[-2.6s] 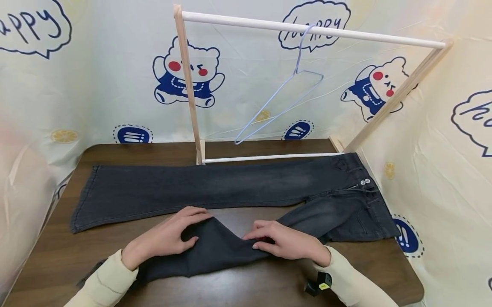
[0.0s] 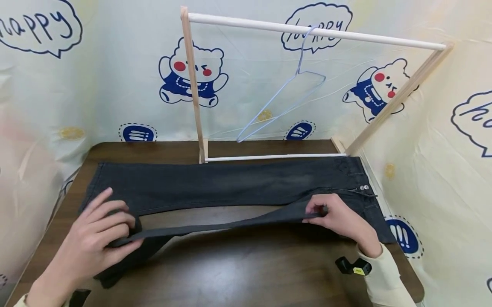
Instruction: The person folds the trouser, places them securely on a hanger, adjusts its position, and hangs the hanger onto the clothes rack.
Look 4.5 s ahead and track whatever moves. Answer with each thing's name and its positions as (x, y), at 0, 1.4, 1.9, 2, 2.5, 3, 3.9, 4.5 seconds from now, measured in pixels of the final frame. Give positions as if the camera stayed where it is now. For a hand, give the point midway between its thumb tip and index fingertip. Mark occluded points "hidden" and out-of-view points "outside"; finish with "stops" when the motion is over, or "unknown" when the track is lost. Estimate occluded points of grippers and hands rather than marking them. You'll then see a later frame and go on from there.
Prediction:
dark gray jeans: (246, 192) (241, 225) (241, 226) (242, 226) stops
left hand: (127, 243) (62, 270) unknown
right hand: (299, 220) (312, 238) (309, 242) (311, 234) (372, 229) (377, 229) (367, 219) (341, 214)

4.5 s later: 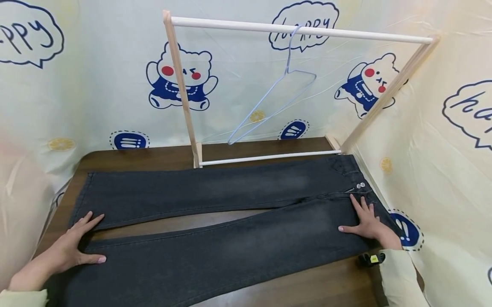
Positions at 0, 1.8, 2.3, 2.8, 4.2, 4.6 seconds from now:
dark gray jeans: (242, 227) (240, 230) (241, 229) (240, 228) (229, 206) (229, 206)
right hand: (339, 211) (337, 227) (353, 222) (368, 214) (351, 179) (344, 181)

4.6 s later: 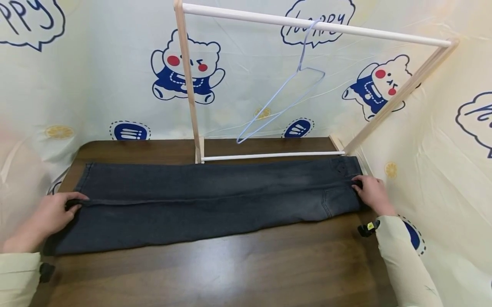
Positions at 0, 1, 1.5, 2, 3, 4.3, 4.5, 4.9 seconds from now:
dark gray jeans: (231, 203) (232, 202) (230, 197) (232, 196) (231, 191) stops
left hand: (74, 204) (113, 204) (105, 190) (110, 196) (106, 180) (135, 192) (129, 187) (119, 185)
right hand: (347, 184) (328, 183) (327, 174) (321, 181) (324, 167) (332, 156) (327, 161) (324, 164)

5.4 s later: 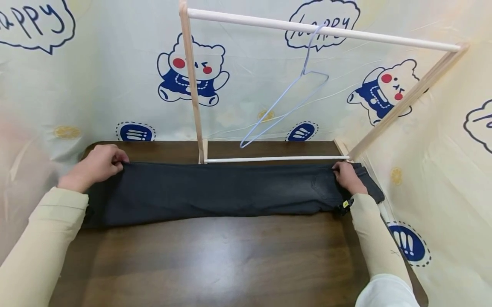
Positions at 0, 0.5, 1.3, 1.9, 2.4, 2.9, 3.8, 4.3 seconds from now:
left hand: (116, 164) (117, 162) (86, 178) (69, 178) (67, 195) (57, 206) (117, 194) (115, 196)
right hand: (328, 170) (328, 169) (327, 169) (328, 170) (327, 170) (328, 170) (321, 169) (323, 154)

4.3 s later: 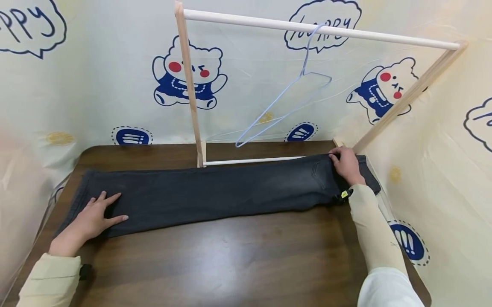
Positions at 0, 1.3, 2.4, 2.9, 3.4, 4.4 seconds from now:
left hand: (114, 206) (144, 174) (146, 174) (148, 196) stops
right hand: (323, 155) (274, 168) (275, 165) (270, 181) (336, 165) (327, 160)

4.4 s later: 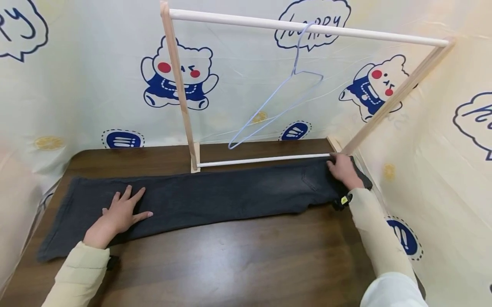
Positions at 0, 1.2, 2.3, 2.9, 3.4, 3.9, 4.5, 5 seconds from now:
right hand: (321, 158) (272, 185) (294, 196) (288, 209) (291, 183) (290, 167) (287, 164) (271, 177)

